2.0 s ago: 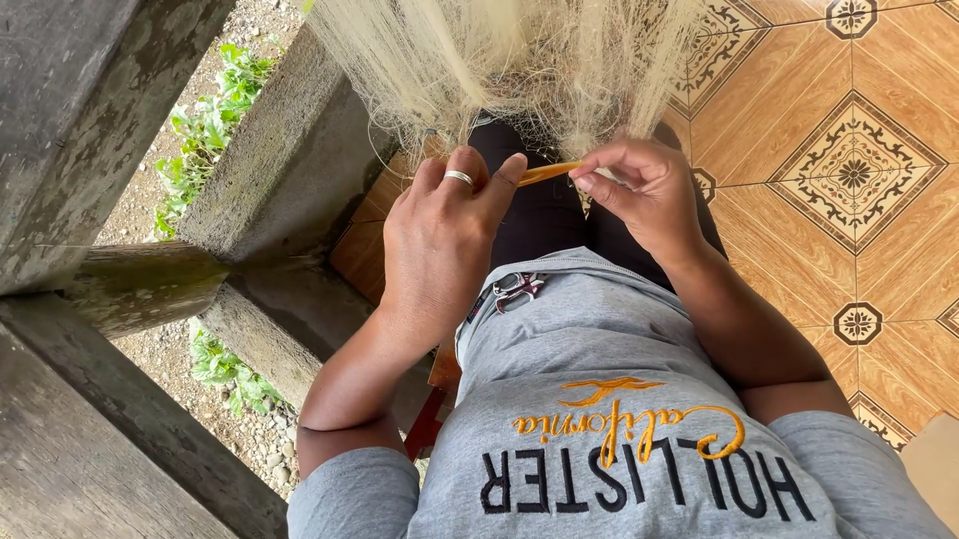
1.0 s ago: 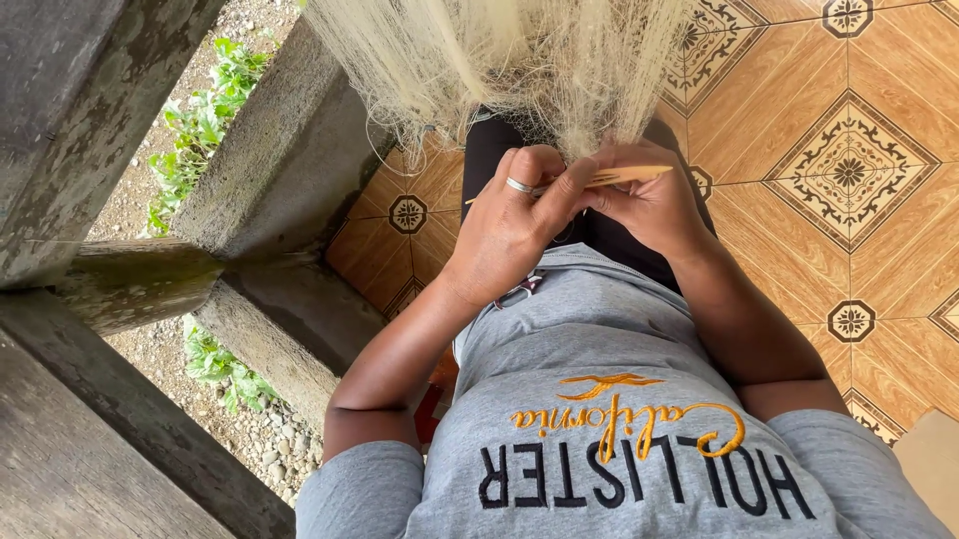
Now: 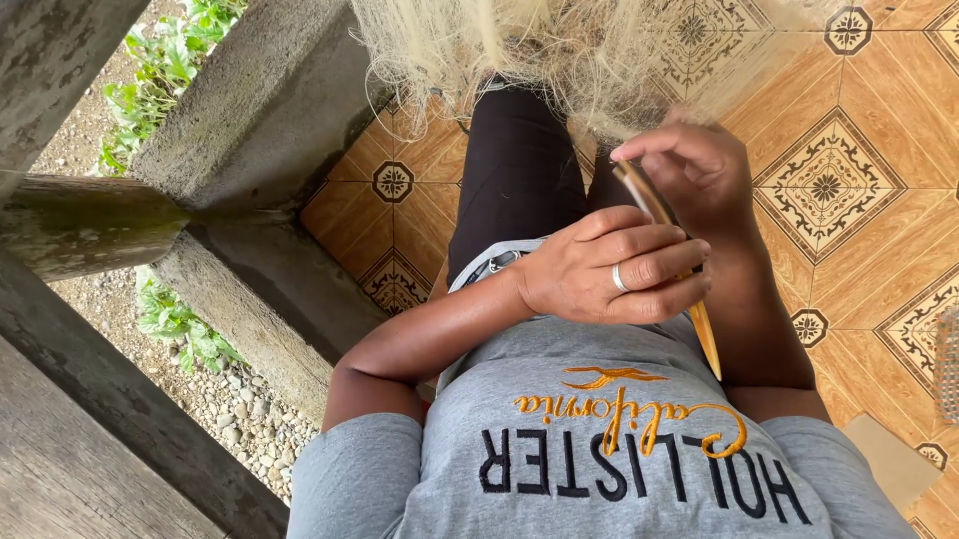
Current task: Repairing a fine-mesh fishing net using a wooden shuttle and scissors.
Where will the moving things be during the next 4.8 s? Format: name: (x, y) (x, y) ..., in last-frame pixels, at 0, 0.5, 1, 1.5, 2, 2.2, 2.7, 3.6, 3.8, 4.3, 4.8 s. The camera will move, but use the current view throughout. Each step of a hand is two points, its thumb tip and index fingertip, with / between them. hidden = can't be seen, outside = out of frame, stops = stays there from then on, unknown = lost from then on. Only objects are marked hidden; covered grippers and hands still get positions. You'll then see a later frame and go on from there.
wooden netting shuttle: (677, 252) (690, 267) (683, 273) (681, 284) (667, 290) (664, 287) (542, 181) (544, 179) (560, 162) stops
pale fine-mesh fishing net: (554, 48) (552, 56) (556, 52) (559, 47) (558, 48) (563, 47) (567, 30) (560, 41) stops
left hand: (681, 270)/(715, 276) (691, 274)/(723, 283) (687, 287)/(706, 281) (682, 296)/(699, 288) (668, 299)/(687, 290) (666, 302)/(683, 285) (554, 188)/(553, 166) (566, 185)/(570, 173) (551, 170)/(566, 151) (552, 163)/(568, 143) (558, 168)/(575, 146)
right hand: (637, 154)/(622, 155) (661, 161)/(637, 151) (659, 158)/(658, 152) (650, 142)/(654, 147) (644, 148)/(648, 143) (643, 149)/(649, 143) (630, 165)/(631, 157) (635, 155)/(639, 152) (634, 155)/(638, 155) (626, 159)/(630, 160) (624, 168)/(627, 168)

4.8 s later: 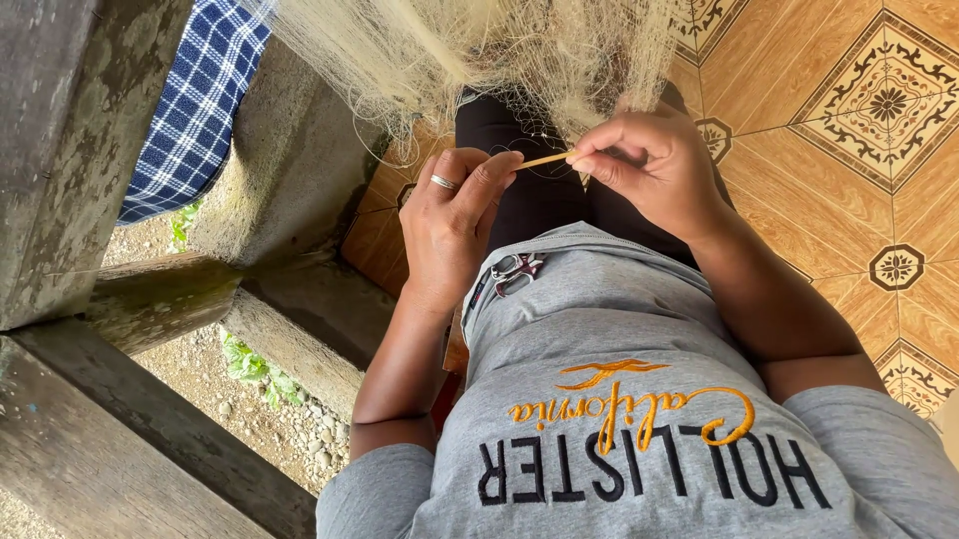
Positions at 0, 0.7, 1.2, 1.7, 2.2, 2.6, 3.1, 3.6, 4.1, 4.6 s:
wooden netting shuttle: (509, 168) (537, 176) (578, 188) (606, 243) (511, 252) (485, 181) (476, 185) (472, 182) (473, 180) (507, 190)
left hand: (507, 176)/(514, 154) (557, 186)/(575, 164) (598, 207)/(626, 198) (612, 258)/(635, 267) (517, 273)/(531, 248) (548, 189)/(564, 187) (533, 172)/(547, 153) (518, 178)/(532, 142) (517, 182)/(531, 152) (536, 196)/(584, 167)
right hand: (578, 160)/(581, 159) (570, 177)/(569, 167) (563, 211)/(567, 180) (567, 177)/(569, 177) (573, 177)/(573, 174) (585, 176)/(592, 170) (580, 157)/(594, 157) (569, 154)/(583, 154) stops

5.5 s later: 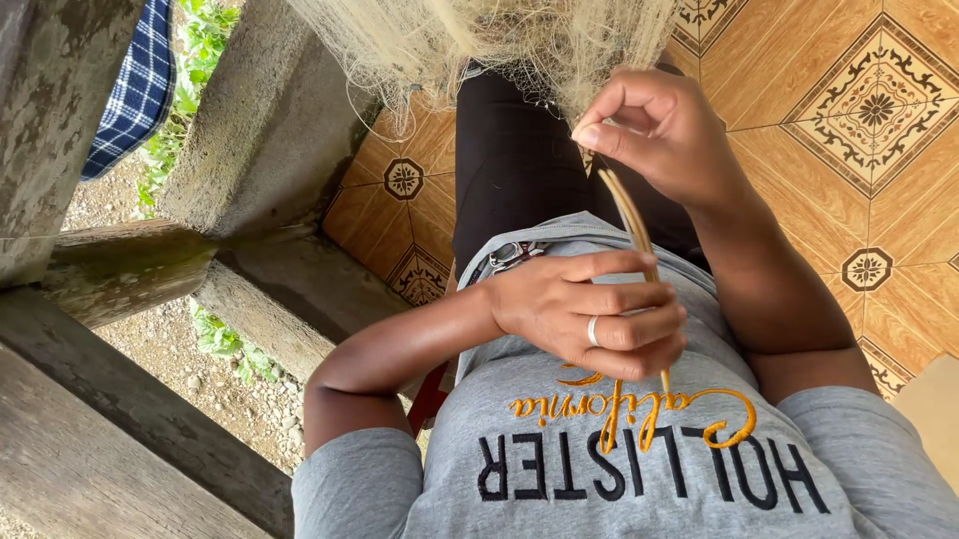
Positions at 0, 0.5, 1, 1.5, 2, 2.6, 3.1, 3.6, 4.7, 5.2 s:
wooden netting shuttle: (650, 269) (531, 245) (515, 198) (507, 200) (517, 213) (522, 203) (534, 181) (517, 176) (525, 175) (525, 180)
left hand: (675, 323)/(679, 338) (540, 253)/(558, 232) (564, 196)/(549, 143) (546, 193)/(547, 172) (557, 207)/(561, 184) (565, 196)/(573, 164) (556, 185)/(551, 163) (535, 174)/(546, 149) (536, 176)/(550, 154) (542, 173)/(553, 167)

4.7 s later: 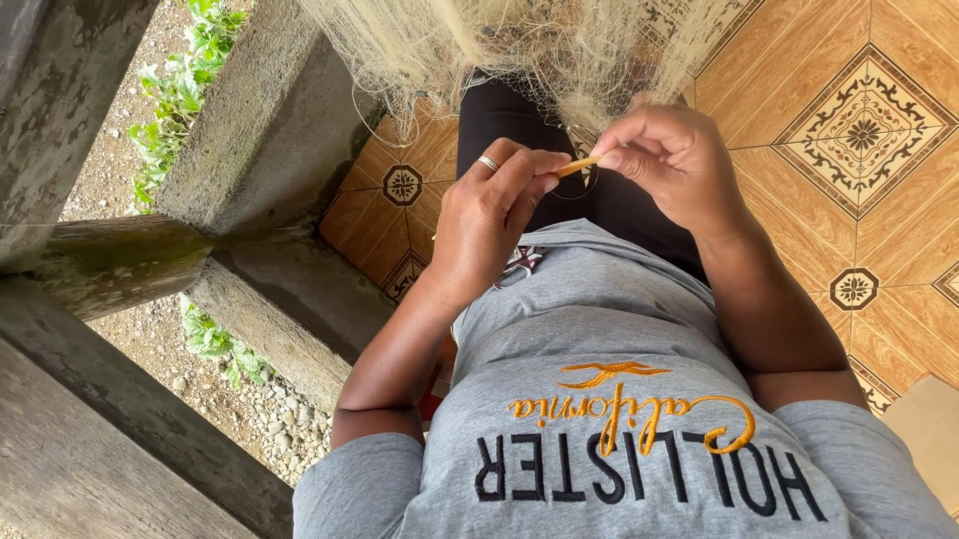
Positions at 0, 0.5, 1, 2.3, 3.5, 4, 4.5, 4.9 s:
wooden netting shuttle: (536, 180) (537, 184) (545, 180) (615, 176) (533, 153) (517, 148) (555, 159) (558, 155)
left hand: (547, 181)/(562, 161) (554, 179)/(566, 173) (571, 174)/(565, 161) (647, 199)/(659, 182) (562, 155)/(563, 130) (567, 155)/(558, 132) (558, 185)/(557, 146) (574, 170)/(562, 145)
right hand: (602, 158)/(599, 153) (597, 164)/(593, 158) (598, 163)/(594, 155) (594, 192)/(597, 157) (582, 168)/(587, 167) (586, 168)/(588, 169) (583, 174)/(582, 166) (594, 175)/(588, 160)

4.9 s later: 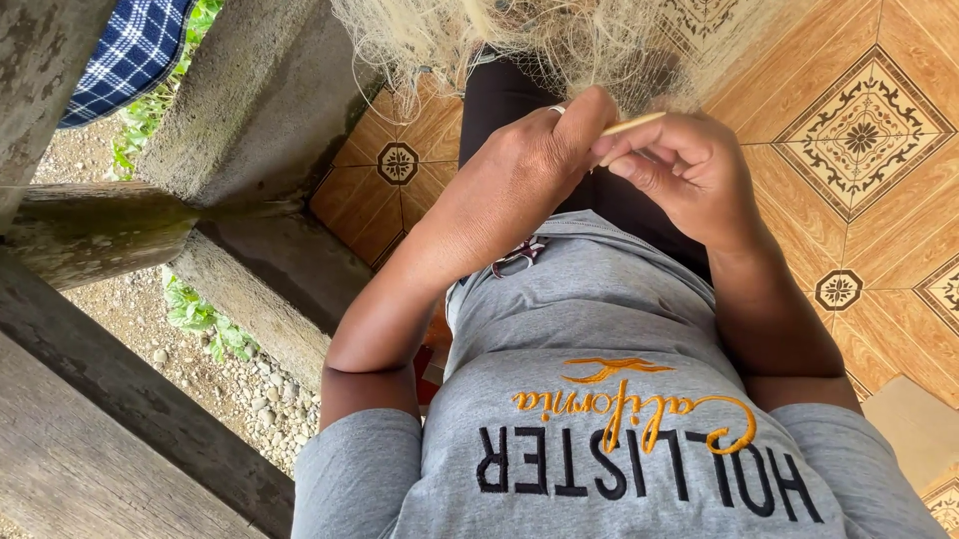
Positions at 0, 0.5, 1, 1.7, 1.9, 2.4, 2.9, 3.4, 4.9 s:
wooden netting shuttle: (584, 142) (582, 140) (582, 139) (578, 135) (574, 135) (562, 148) (548, 191) (558, 157) (568, 165)
left hand: (600, 160)/(590, 132) (597, 161)/(593, 134) (594, 160)/(594, 133) (596, 149)/(590, 129) (591, 148)/(587, 130) (585, 155)/(581, 134) (571, 213)/(567, 204) (609, 143)/(582, 158) (611, 146)/(591, 158)
right hand: (612, 167)/(608, 151) (618, 174)/(616, 159) (620, 178)/(616, 158) (619, 174)/(620, 168) (617, 176)/(618, 170) (623, 164)/(624, 157) (632, 151)/(635, 138) (620, 179)/(617, 137) (619, 154)/(620, 143)

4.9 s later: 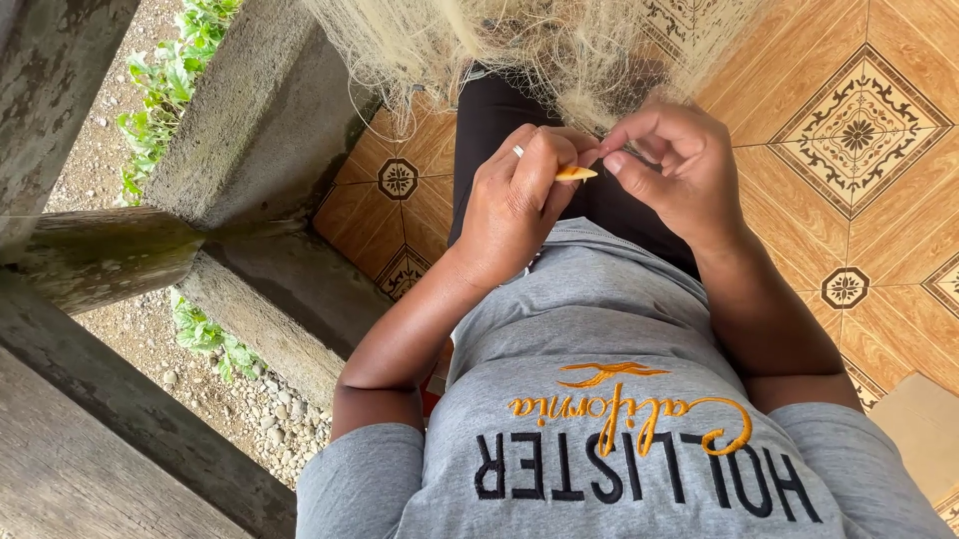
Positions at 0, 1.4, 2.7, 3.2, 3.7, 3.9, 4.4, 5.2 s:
wooden netting shuttle: (551, 175) (535, 196) (549, 184) (573, 173) (658, 214) (685, 251) (673, 300) (483, 181)
pale fine-mesh fishing net: (532, 48) (532, 24) (523, 23) (524, 24) (530, 25) (530, 26) (529, 32) (531, 40)
left hand: (592, 156)/(573, 168) (549, 195)/(565, 167) (574, 175)/(588, 171) (597, 166)/(632, 148) (706, 263)/(695, 276) (716, 310)/(704, 326) (691, 334)/(708, 345) (458, 222)/(437, 214)
right hand: (605, 162)/(606, 151) (624, 162)/(627, 153) (615, 184)/(620, 167) (602, 184)/(608, 173) (610, 179)/(615, 159) (612, 172)/(619, 158) (627, 148)/(624, 145) (610, 156)/(614, 145)

